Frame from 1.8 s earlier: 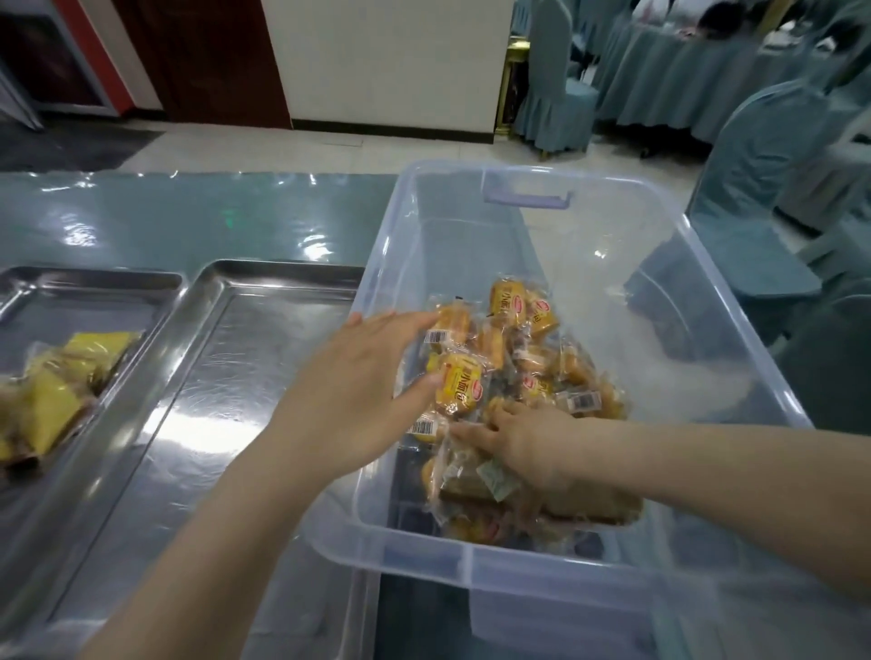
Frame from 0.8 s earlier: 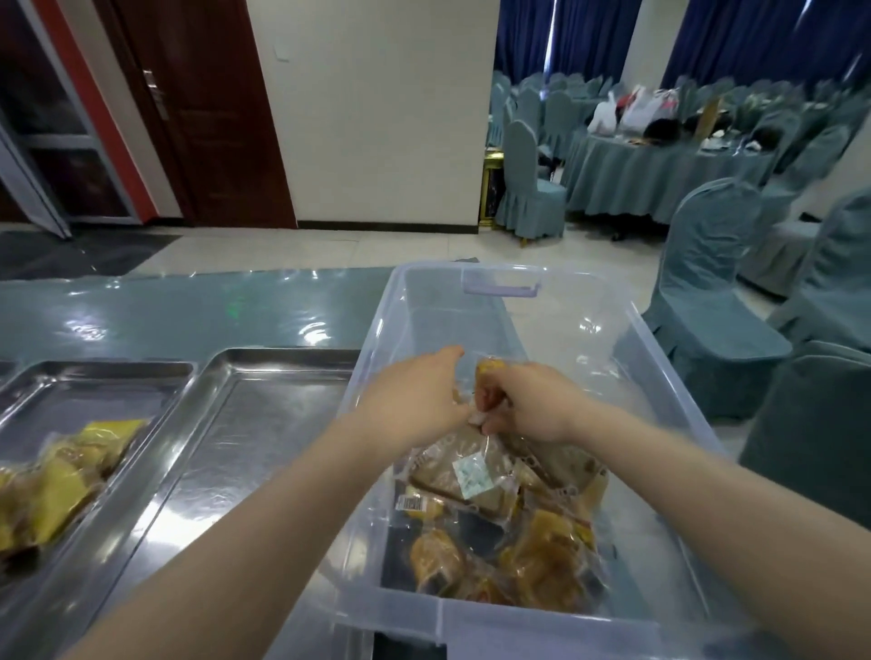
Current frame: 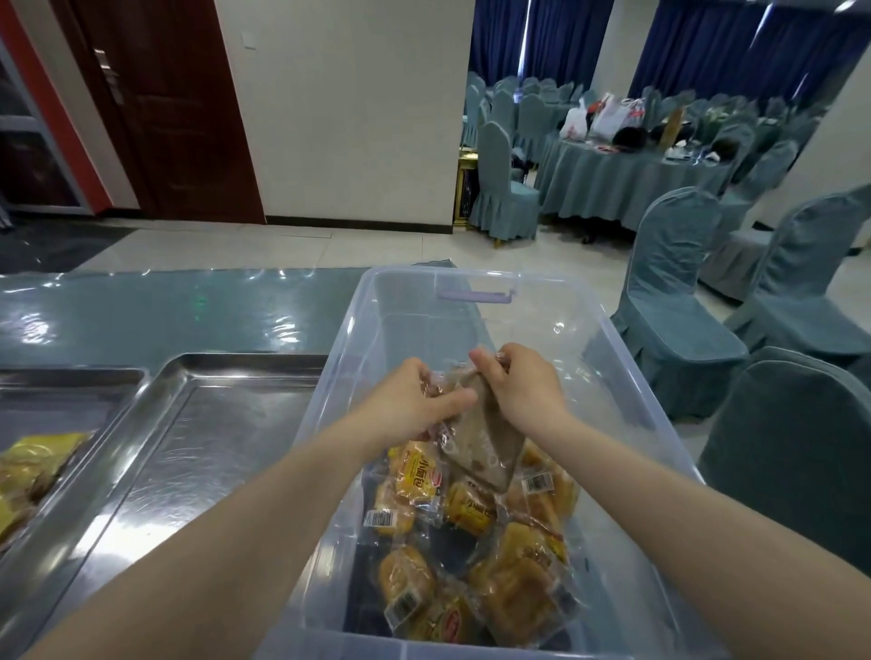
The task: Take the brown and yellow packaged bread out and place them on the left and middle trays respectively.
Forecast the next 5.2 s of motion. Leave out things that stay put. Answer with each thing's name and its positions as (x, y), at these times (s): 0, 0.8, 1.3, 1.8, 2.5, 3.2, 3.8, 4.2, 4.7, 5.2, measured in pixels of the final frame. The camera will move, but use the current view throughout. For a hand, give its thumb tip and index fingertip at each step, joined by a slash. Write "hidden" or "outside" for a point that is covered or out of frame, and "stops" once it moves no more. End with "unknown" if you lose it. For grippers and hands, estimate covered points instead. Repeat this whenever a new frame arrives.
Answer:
brown packaged bread slice: (479, 433) (408, 330) (396, 316) (398, 323) (397, 321) (401, 320) (247, 278) outside outside outside
bunch of small packaged buns: hidden (484, 456) (472, 446) (473, 445) (475, 439) (486, 424) (479, 382) (218, 346) (88, 512) (115, 544)
left hand: (476, 391)/(441, 384) (407, 347)/(385, 324) (398, 336)/(372, 307) (400, 337)/(374, 311) (399, 334)/(373, 311) (403, 334)/(379, 309) (259, 274)/(195, 258) outside outside outside
right hand: (474, 346)/(499, 378) (437, 454)/(460, 363) (440, 505)/(411, 409) (423, 427)/(416, 400) (448, 449)/(431, 413) (469, 421)/(451, 393) (429, 336)/(419, 315) (175, 256)/(130, 214) (53, 446)/(39, 411) (60, 501)/(124, 457)

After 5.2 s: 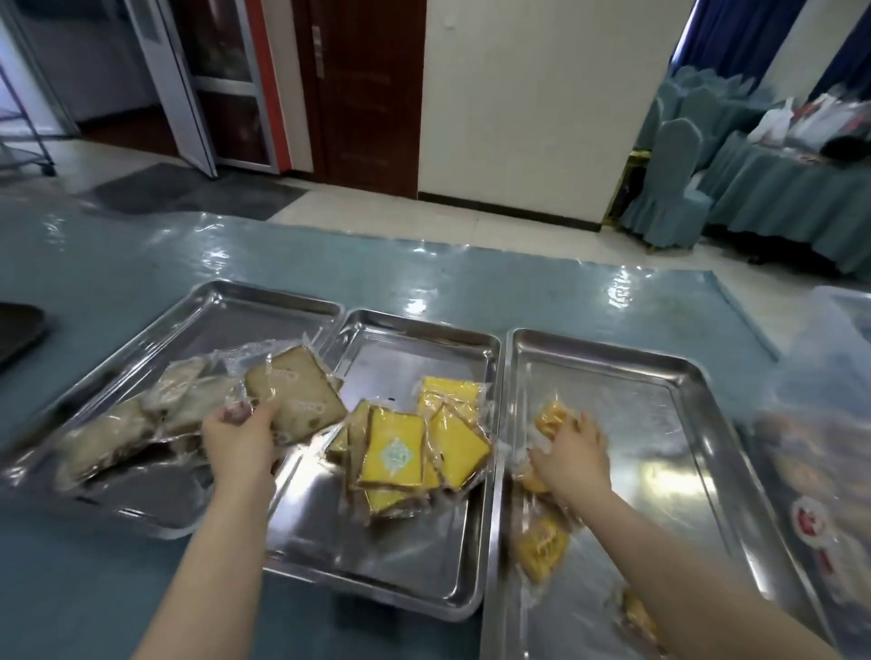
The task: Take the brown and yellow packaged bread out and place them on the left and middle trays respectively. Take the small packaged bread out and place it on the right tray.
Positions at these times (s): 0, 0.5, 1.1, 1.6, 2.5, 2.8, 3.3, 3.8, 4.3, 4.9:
brown packaged bread slice: (293, 392) (245, 363) (292, 346) stops
bunch of small packaged buns: hidden hidden hidden hidden (826, 519) (826, 519) (826, 519) (826, 519) (808, 517) (834, 444)
left hand: (274, 399)/(247, 400) (228, 361)/(235, 374) (467, 364)/(475, 351) (839, 436)/(857, 423) outside outside outside outside/(827, 437) (831, 532)/(823, 500) outside
right hand: (531, 445)/(562, 418) (532, 445)/(535, 420) (682, 410)/(676, 375) outside outside outside outside outside outside outside

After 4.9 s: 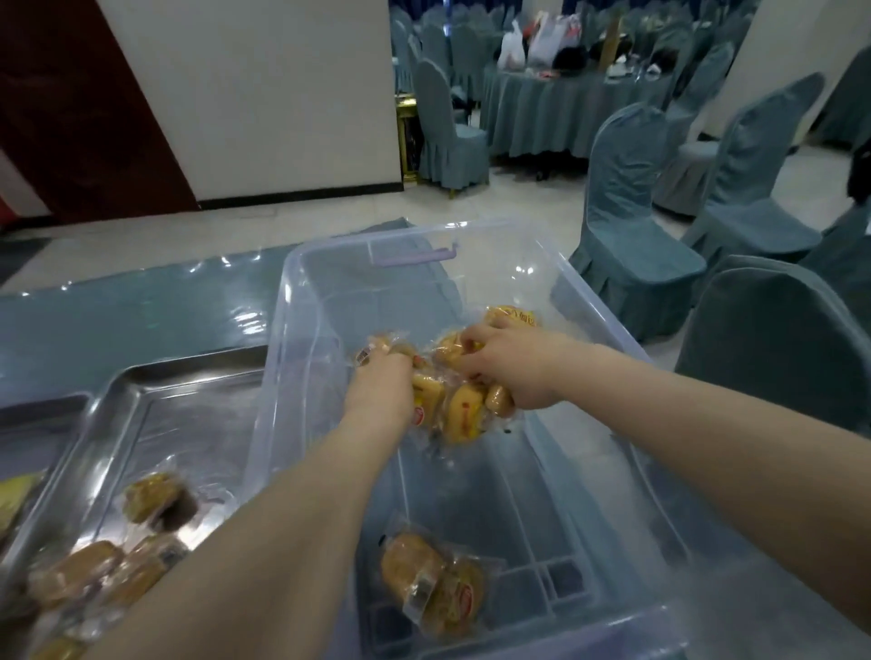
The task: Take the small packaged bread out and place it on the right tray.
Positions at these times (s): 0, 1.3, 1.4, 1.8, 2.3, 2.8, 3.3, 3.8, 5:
bunch of small packaged buns: (479, 374) (192, 425) (214, 454) (272, 547) (272, 547) (272, 547) hidden hidden hidden
bunch of small packaged buns: (406, 388) (22, 488) (52, 516) (119, 492) (119, 492) (119, 492) (119, 492) (119, 492) hidden
bunch of small packaged buns: (433, 582) (433, 582) (433, 582) (433, 582) (433, 582) (433, 582) (435, 562) (428, 394) (469, 375)
bunch of small packaged buns: hidden hidden hidden hidden hidden (353, 405) (353, 405) (353, 405) (400, 403)
left hand: (397, 399)/(401, 376) outside outside outside outside (325, 451)/(300, 371) (337, 457)/(306, 376) (339, 452)/(318, 389) (413, 409)/(406, 363)
right hand: (501, 394)/(456, 372) (58, 527)/(15, 493) (86, 554)/(41, 512) (122, 582)/(112, 507) (105, 488)/(106, 420) (436, 550)/(415, 481) (468, 624)/(404, 602) (411, 410)/(412, 381) (455, 413)/(434, 354)

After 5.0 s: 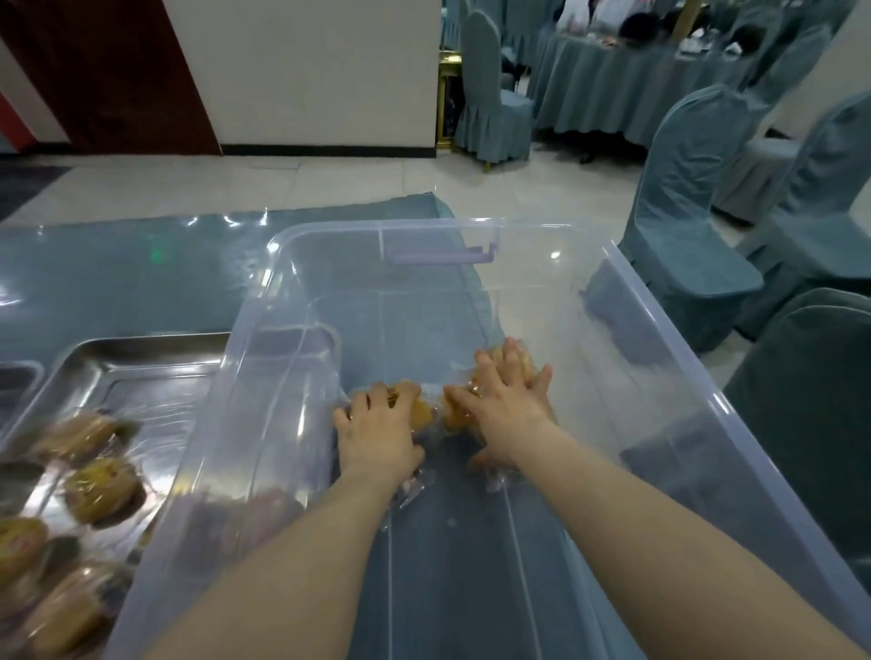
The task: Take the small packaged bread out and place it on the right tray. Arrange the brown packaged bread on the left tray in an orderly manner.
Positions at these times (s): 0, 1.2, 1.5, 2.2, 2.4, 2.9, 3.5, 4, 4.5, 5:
bunch of small packaged buns: (487, 401) (496, 316) (237, 315) (162, 599) (162, 599) (162, 599) (162, 599) (162, 599) hidden hidden
bunch of small packaged buns: (401, 422) (400, 277) (54, 332) (30, 658) (30, 658) (30, 658) (30, 658) (30, 658) hidden hidden
left hand: (415, 442)/(414, 384) (394, 288)/(399, 201) outside outside outside outside outside outside outside outside
right hand: (466, 453)/(449, 375) (439, 308)/(453, 260) (47, 350)/(83, 228) outside/(15, 533) outside/(23, 604) outside outside outside outside outside

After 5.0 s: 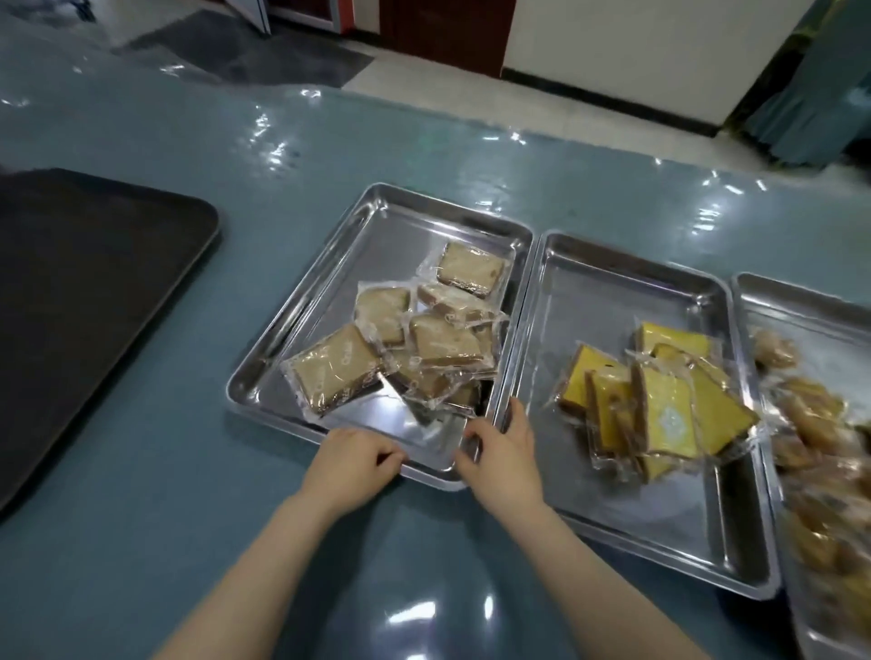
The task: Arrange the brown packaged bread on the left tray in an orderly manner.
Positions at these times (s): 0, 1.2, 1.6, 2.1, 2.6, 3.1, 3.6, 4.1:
brown packaged bread slice: (470, 268) (470, 268) (470, 268) (470, 268) (470, 268) (439, 272) (450, 263) (450, 264)
brown packaged bread slice: (382, 313) (382, 313) (382, 313) (339, 312) (346, 264) (346, 264) (352, 260) (371, 255)
brown packaged bread slice: (459, 303) (459, 303) (459, 303) (419, 320) (434, 288) (403, 303) (412, 302) (432, 308)
brown packaged bread slice: (333, 367) (333, 367) (333, 367) (333, 367) (333, 367) (333, 367) (333, 367) (320, 352)
steel tray: (391, 331) (372, 371) stops
left hand: (401, 451)/(385, 471) (384, 483)/(402, 470) (357, 398)/(374, 376) (375, 340)/(362, 310) (375, 268)/(366, 266) (368, 292)/(374, 273) (369, 289)/(374, 268) (362, 309)/(368, 290)
right hand: (455, 451)/(463, 441) (472, 479)/(490, 429) (472, 384)/(478, 355) (415, 349)/(434, 324) (463, 276)/(455, 291) (421, 288)/(434, 291) (430, 285)/(445, 292) (444, 296)/(456, 266)

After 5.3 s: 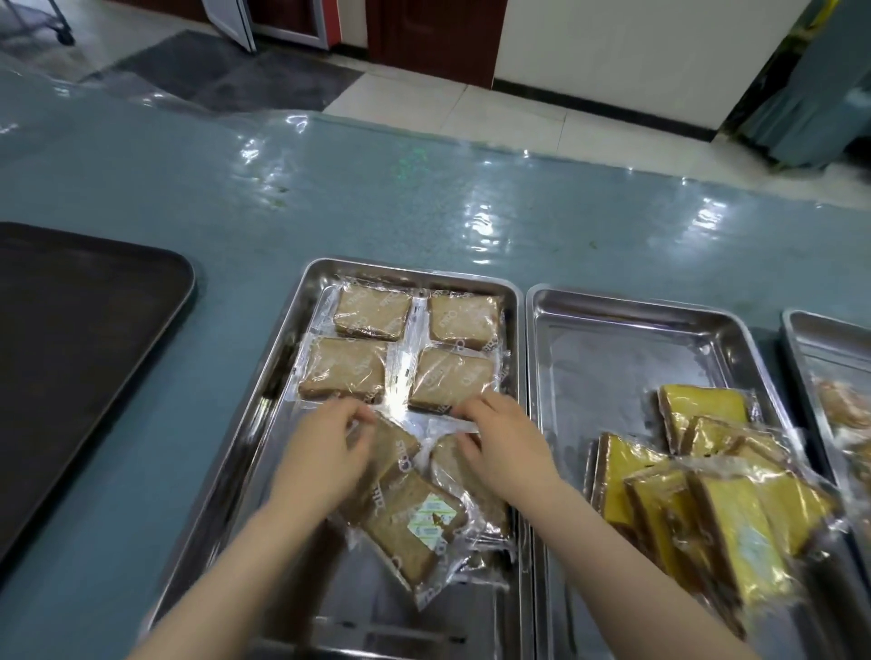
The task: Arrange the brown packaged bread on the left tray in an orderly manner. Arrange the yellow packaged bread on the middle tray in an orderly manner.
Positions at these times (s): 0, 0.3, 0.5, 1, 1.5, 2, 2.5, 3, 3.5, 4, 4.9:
brown packaged bread slice: (378, 456) (364, 465) (345, 459) (319, 448) (319, 448) (319, 448) (319, 448) (324, 447) stops
brown packaged bread slice: (467, 479) (458, 518) (453, 494) (444, 449) (437, 447) (437, 447) (437, 447) (444, 457) (436, 454) stops
brown packaged bread slice with label: (415, 525) (415, 525) (415, 525) (373, 573) (330, 563) (288, 569) (283, 581) (304, 566) (296, 555) stops
brown packaged bread slice: (479, 561) (479, 561) (479, 561) (479, 561) (448, 543) (417, 588) (406, 606) (420, 583) (429, 564) stops
yellow packaged bread slice: (742, 536) (742, 536) (742, 536) (742, 536) (742, 536) (742, 536) (742, 536) (742, 536) (742, 536) (742, 536) (656, 413)
left hand: (379, 425)/(382, 421) (390, 522)/(389, 446) (326, 493)/(369, 450) (385, 561)/(372, 492) (346, 593)/(291, 513) (312, 583)/(284, 516) (325, 591)/(288, 509) (363, 565)/(334, 463) (363, 555)/(342, 452) (523, 525)/(513, 444) (672, 504)/(650, 456)
right hand: (455, 429)/(450, 406) (442, 501)/(421, 471) (457, 479)/(441, 451) (432, 489)/(405, 456) (423, 574)/(437, 538) (434, 617)/(419, 611) (403, 590)/(406, 536) (394, 549)/(420, 472) (402, 509)/(422, 466) (575, 514)/(572, 477) (645, 431)/(623, 419)

